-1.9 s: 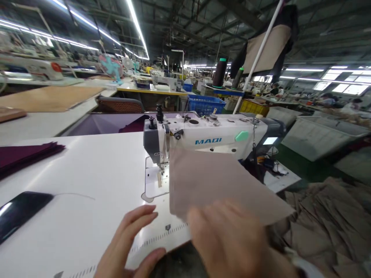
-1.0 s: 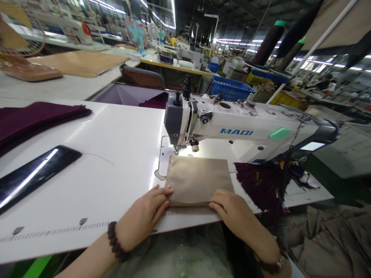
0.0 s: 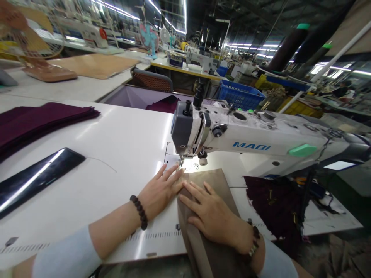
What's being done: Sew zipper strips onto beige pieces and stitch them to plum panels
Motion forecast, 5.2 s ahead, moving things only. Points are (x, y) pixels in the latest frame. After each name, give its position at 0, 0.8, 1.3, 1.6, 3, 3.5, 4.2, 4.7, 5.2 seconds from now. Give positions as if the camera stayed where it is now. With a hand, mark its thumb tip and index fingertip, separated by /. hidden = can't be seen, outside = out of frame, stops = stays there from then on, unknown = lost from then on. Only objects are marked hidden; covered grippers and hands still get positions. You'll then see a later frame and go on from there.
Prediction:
beige fabric piece: (212, 220) (206, 204) (201, 206) (202, 206) hidden hidden (201, 201) (205, 202) (201, 203)
plum zipper strip: hidden hidden hidden hidden hidden (275, 200) (293, 196) (183, 204) (182, 204)
left hand: (177, 189)/(186, 182) (178, 172)/(180, 171) (183, 250)/(191, 239) (179, 261)/(189, 249) unknown
right hand: (188, 220)/(179, 197) (186, 187)/(180, 170) (187, 187)/(179, 174) (187, 196)/(177, 182) (295, 234)/(278, 216) (277, 204)/(270, 190) (292, 195)/(287, 188) (191, 226)/(178, 224) (182, 190)/(177, 183)

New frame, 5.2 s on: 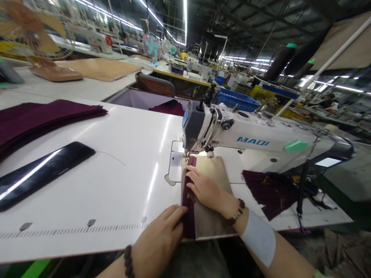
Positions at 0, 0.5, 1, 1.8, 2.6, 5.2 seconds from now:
beige fabric piece: (208, 195) (213, 212) (214, 213) (216, 213) (212, 200) hidden
plum zipper strip: (189, 195) (193, 213) (192, 209) (194, 211) (192, 203) hidden
plum fabric panel: (41, 117) (41, 117) (41, 117) (41, 117) (41, 117) outside
left hand: (182, 226)/(188, 226) (190, 245)/(192, 252) (189, 247)/(191, 246) (193, 254)/(194, 260) (187, 183)/(191, 172) outside
right hand: (189, 183)/(184, 177) (197, 192)/(192, 177) (195, 188)/(190, 174) (195, 189)/(189, 176) (196, 185)/(188, 172) unknown

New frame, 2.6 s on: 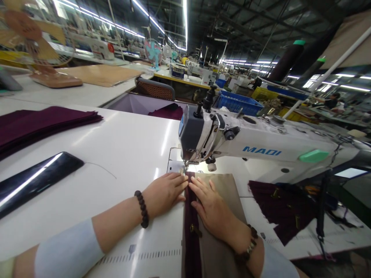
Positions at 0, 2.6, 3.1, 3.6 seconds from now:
beige fabric piece: (216, 220) hidden hidden (216, 194)
plum zipper strip: (192, 224) hidden hidden (190, 204)
plum fabric panel: (38, 124) outside outside outside
left hand: (186, 198)/(190, 184) outside outside (57, 135)/(61, 142)

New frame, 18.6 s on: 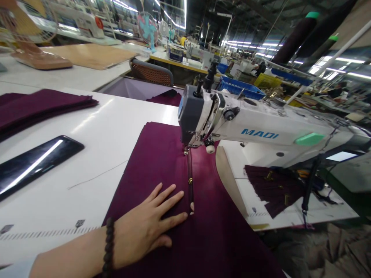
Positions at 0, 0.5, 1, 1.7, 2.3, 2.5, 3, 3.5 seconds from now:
beige fabric piece: hidden (227, 176) (227, 176) (226, 174) (226, 173) (226, 170) (223, 164) (222, 157)
plum zipper strip: hidden (191, 180) (191, 181) (191, 180) (191, 177) (191, 174) (190, 163) (189, 156)
plum fabric panel: (185, 208) (186, 209) (185, 211) (185, 206) (185, 200) (185, 197) (183, 186) (179, 178)
left hand: (172, 238)/(191, 215) (180, 237)/(193, 215) (179, 235)/(193, 217) (180, 239)/(195, 217) (178, 230)/(194, 213) (178, 222)/(194, 206) (180, 196)/(191, 187) (179, 181)/(189, 173)

